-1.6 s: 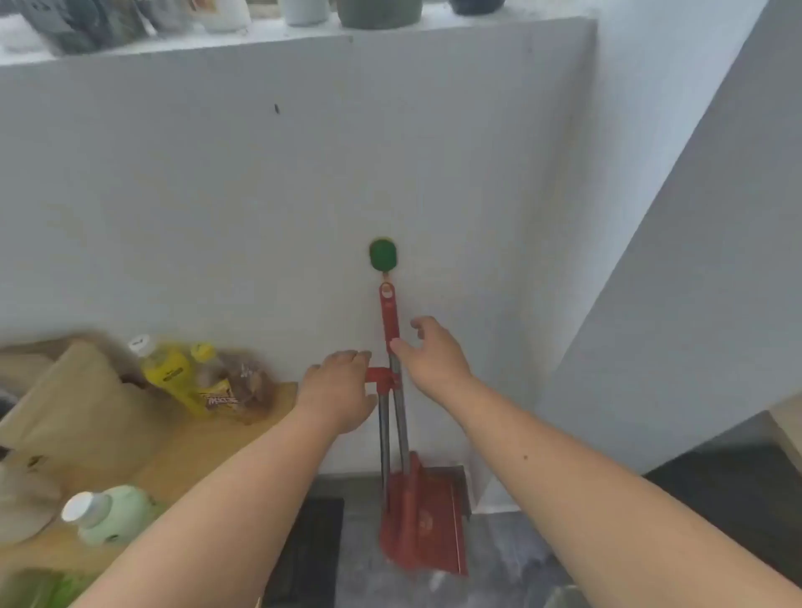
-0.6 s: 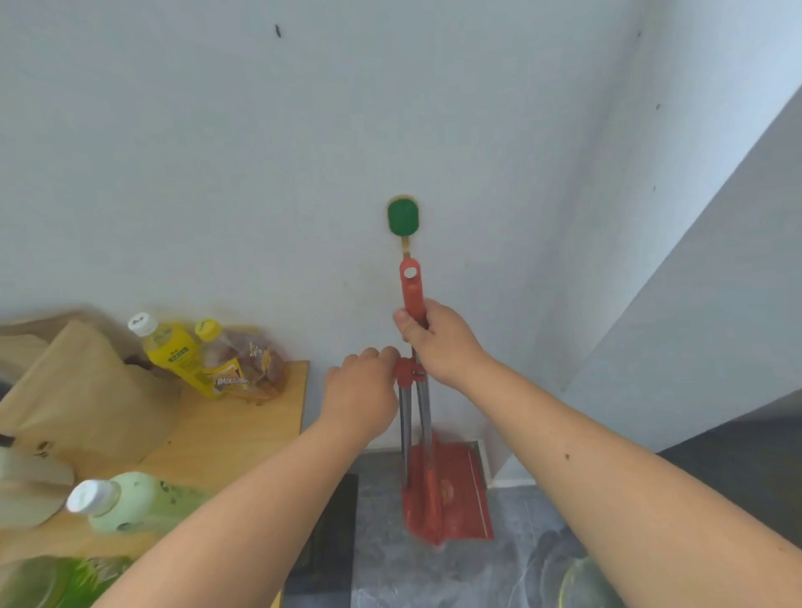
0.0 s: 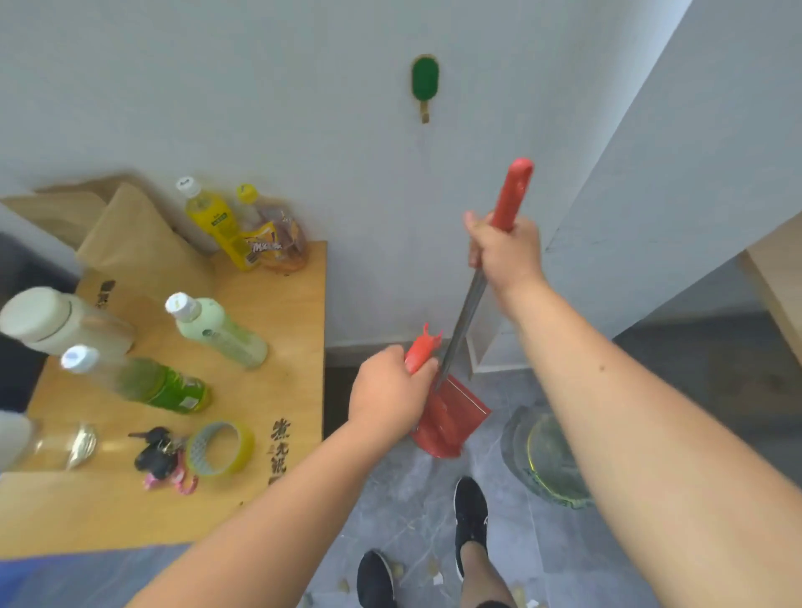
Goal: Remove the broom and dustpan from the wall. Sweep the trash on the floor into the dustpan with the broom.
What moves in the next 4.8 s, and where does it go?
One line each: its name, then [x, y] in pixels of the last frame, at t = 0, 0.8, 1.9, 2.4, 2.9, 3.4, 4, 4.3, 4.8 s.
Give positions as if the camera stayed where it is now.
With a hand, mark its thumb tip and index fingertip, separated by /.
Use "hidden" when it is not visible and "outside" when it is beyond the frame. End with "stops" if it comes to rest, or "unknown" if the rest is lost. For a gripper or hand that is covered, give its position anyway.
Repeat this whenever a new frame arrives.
red broom with metal shaft: [466, 316] [511, 560] outside outside outside outside outside outside outside
red long-handled dustpan: [447, 416] outside outside outside outside outside outside outside outside
paper and cardboard scraps: [432, 574] [432, 574] [432, 574] [432, 574] [432, 574] [432, 574] outside outside outside
left hand: [430, 358]/[411, 380] outside outside outside outside outside outside outside outside
right hand: [456, 219]/[477, 244] [600, 590]/[548, 562] outside outside outside outside outside outside outside

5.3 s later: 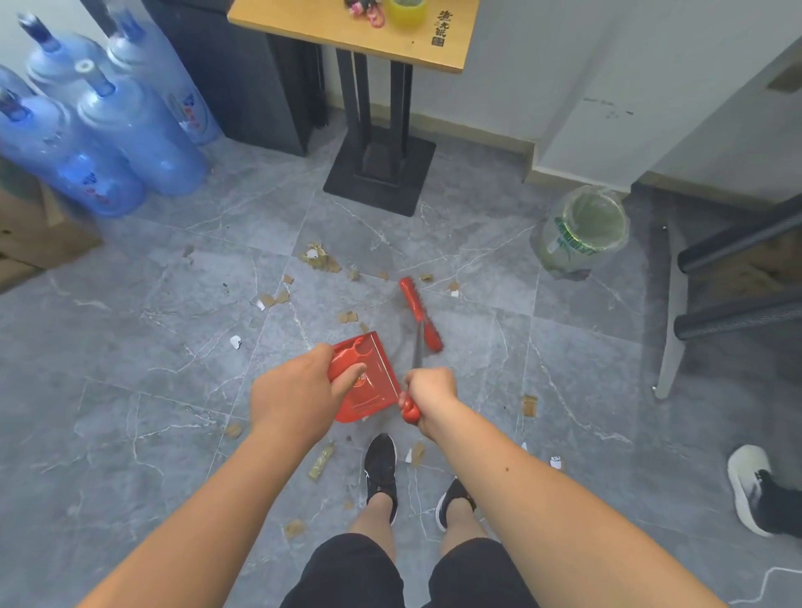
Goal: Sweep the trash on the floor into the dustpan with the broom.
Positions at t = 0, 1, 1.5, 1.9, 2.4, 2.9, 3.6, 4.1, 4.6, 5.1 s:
red broom with metal shaft: [419, 341] [403, 288] [341, 329] [330, 382] [318, 346] [289, 257] [287, 285] [300, 344] [345, 398] [345, 408]
red long-handled dustpan: [363, 379] [358, 313] [275, 341] [253, 386] [259, 407] [237, 325] [233, 316] [212, 386] [270, 467] [305, 520]
paper and cardboard scraps: [332, 295] [332, 295] [258, 269] [251, 288] [251, 290] [251, 290] [283, 341] [284, 371] [326, 402] [328, 432]
left hand: [361, 359]/[325, 372] [348, 304]/[322, 327] [261, 349]/[239, 382] [238, 390]/[220, 424] [229, 408]/[210, 454] [225, 330]/[211, 364] [231, 341]/[217, 370] [200, 407]/[192, 443] [236, 497]/[235, 540] [221, 558]/outside
right hand: [412, 389]/[407, 385] [396, 326]/[386, 320] [348, 378]/[340, 377] [357, 437]/[349, 432] [348, 392]/[343, 392] [318, 294]/[313, 297] [324, 319]/[315, 318] [340, 379]/[338, 382] [400, 426]/[402, 428] [392, 435]/[387, 437]

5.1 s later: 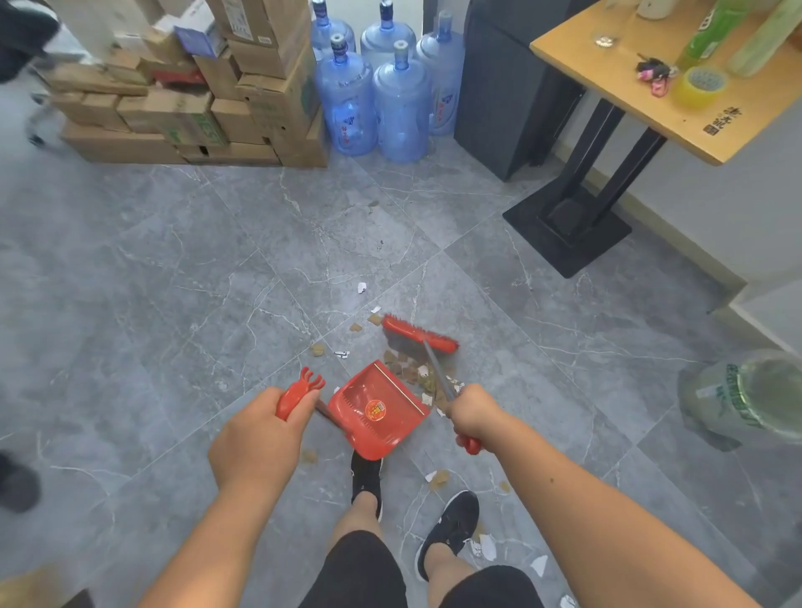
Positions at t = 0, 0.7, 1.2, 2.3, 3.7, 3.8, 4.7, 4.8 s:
red broom with metal shaft: [437, 369] [290, 270] [318, 297] [433, 518] [206, 369] [189, 368] [242, 428] [255, 442]
red long-handled dustpan: [375, 410] [243, 325] [239, 298] [347, 491] [88, 411] [74, 413] [117, 447] [129, 458]
paper and cardboard scraps: [415, 375] [365, 335] [378, 342] [467, 457] [424, 440] stops
left hand: [312, 386]/[288, 425] [193, 303]/[172, 327] [202, 285]/[178, 305] [304, 420]/[269, 436] [29, 394]/[2, 421] [14, 399]/outside [79, 405]/[42, 436] [102, 414]/[68, 440]
right hand: [461, 417]/[454, 416] [294, 293]/[297, 294] [329, 320]/[326, 320] [440, 569]/[441, 574] [224, 390]/[222, 393] [209, 390]/[205, 392] [250, 460]/[258, 452] [264, 477]/[267, 473]

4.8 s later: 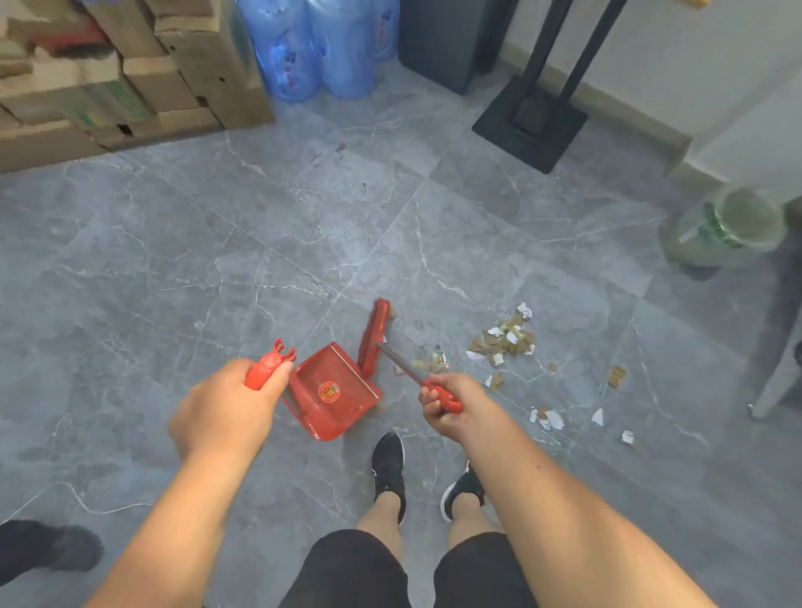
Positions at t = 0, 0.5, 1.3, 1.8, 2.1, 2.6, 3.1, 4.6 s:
red broom with metal shaft: [401, 360] [517, 428] [531, 466] [373, 507] [352, 533] [461, 551] [629, 563] outside
red long-handled dustpan: [328, 391] [462, 444] [509, 538] outside outside outside outside outside
paper and cardboard scraps: [504, 338] [513, 348] [508, 352] [508, 352] [508, 352] [508, 352] [637, 464] outside
left hand: [285, 357]/[257, 396] [439, 402]/[403, 432] [457, 526]/[424, 579] outside outside [391, 597]/outside [609, 596]/outside outside
right hand: [425, 386]/[427, 381] [542, 462]/[542, 466] [560, 496]/[568, 501] [412, 524]/[417, 527] [390, 543]/[393, 547] [497, 590]/[500, 592] outside outside

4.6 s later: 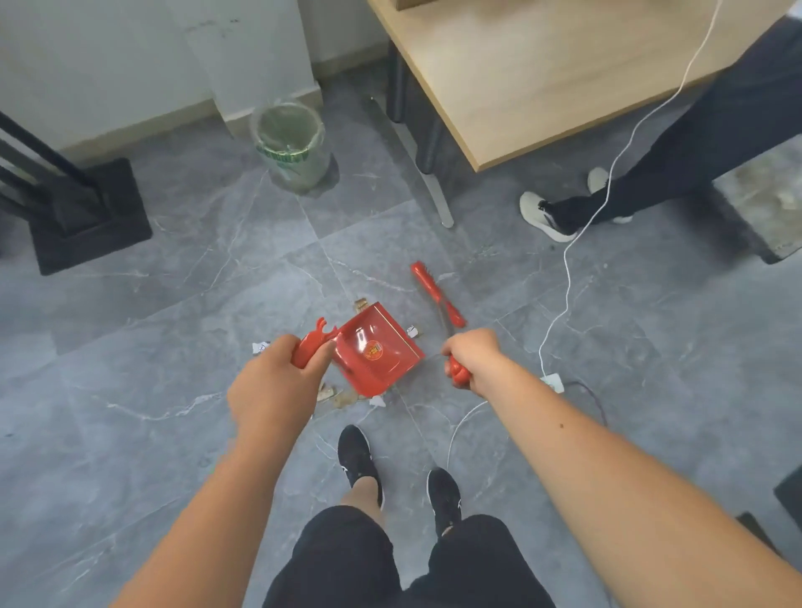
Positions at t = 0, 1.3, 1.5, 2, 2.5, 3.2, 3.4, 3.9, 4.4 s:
red broom with metal shaft: [446, 317] [342, 435] [355, 434] [410, 442] [276, 487] [167, 483] [155, 489] [167, 451] [196, 403]
red long-handled dustpan: [373, 350] [290, 489] [312, 499] [311, 505] [125, 554] [19, 565] [18, 569] [25, 583] [82, 570]
paper and cardboard scraps: [333, 395] [278, 418] [267, 443] [267, 443] [205, 439] [197, 430] [190, 426] [213, 412] [213, 412]
left hand: [327, 335]/[301, 370] [168, 544]/[153, 591] [212, 539]/[193, 581] [201, 531]/[171, 582] [40, 584]/outside outside outside outside outside
right hand: [446, 360]/[450, 352] [353, 475]/[350, 471] [367, 467]/[366, 461] [411, 478]/[412, 470] [262, 530]/[264, 525] [164, 523]/[160, 520] [169, 522]/[167, 524] [192, 506]/[184, 496] [220, 435]/[223, 429]

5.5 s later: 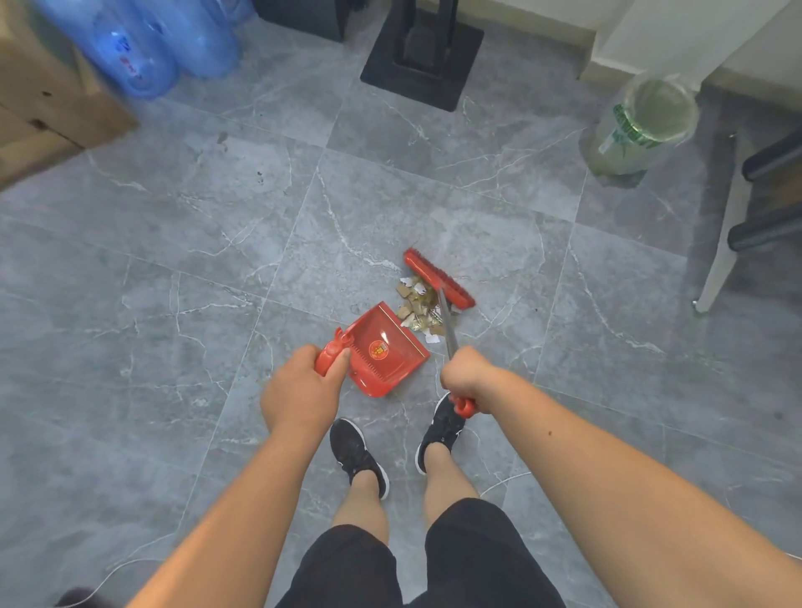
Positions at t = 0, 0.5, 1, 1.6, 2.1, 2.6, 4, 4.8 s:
red broom with metal shaft: [446, 321] [407, 361] [378, 401] [380, 418] [428, 393] [434, 412] [360, 375] [324, 386]
red long-handled dustpan: [380, 350] [354, 362] [343, 385] [352, 404] [356, 404] [344, 418] [276, 413] [268, 414]
paper and cardboard scraps: [421, 308] [387, 337] [369, 364] [372, 386] [371, 376] [360, 390] [315, 388] [305, 392]
left hand: [343, 346]/[322, 376] [324, 364]/[303, 394] [322, 373]/[303, 399] [335, 390]/[319, 407] [327, 407]/[309, 427] [292, 424]/[268, 444] [221, 448]/[206, 472] [206, 467]/[204, 479]
right hand: [461, 386]/[450, 384] [425, 438]/[414, 431] [391, 473]/[385, 474] [405, 471]/[401, 468] [441, 461]/[438, 452] [429, 480]/[426, 469] [383, 436]/[384, 429] [364, 436]/[361, 407]

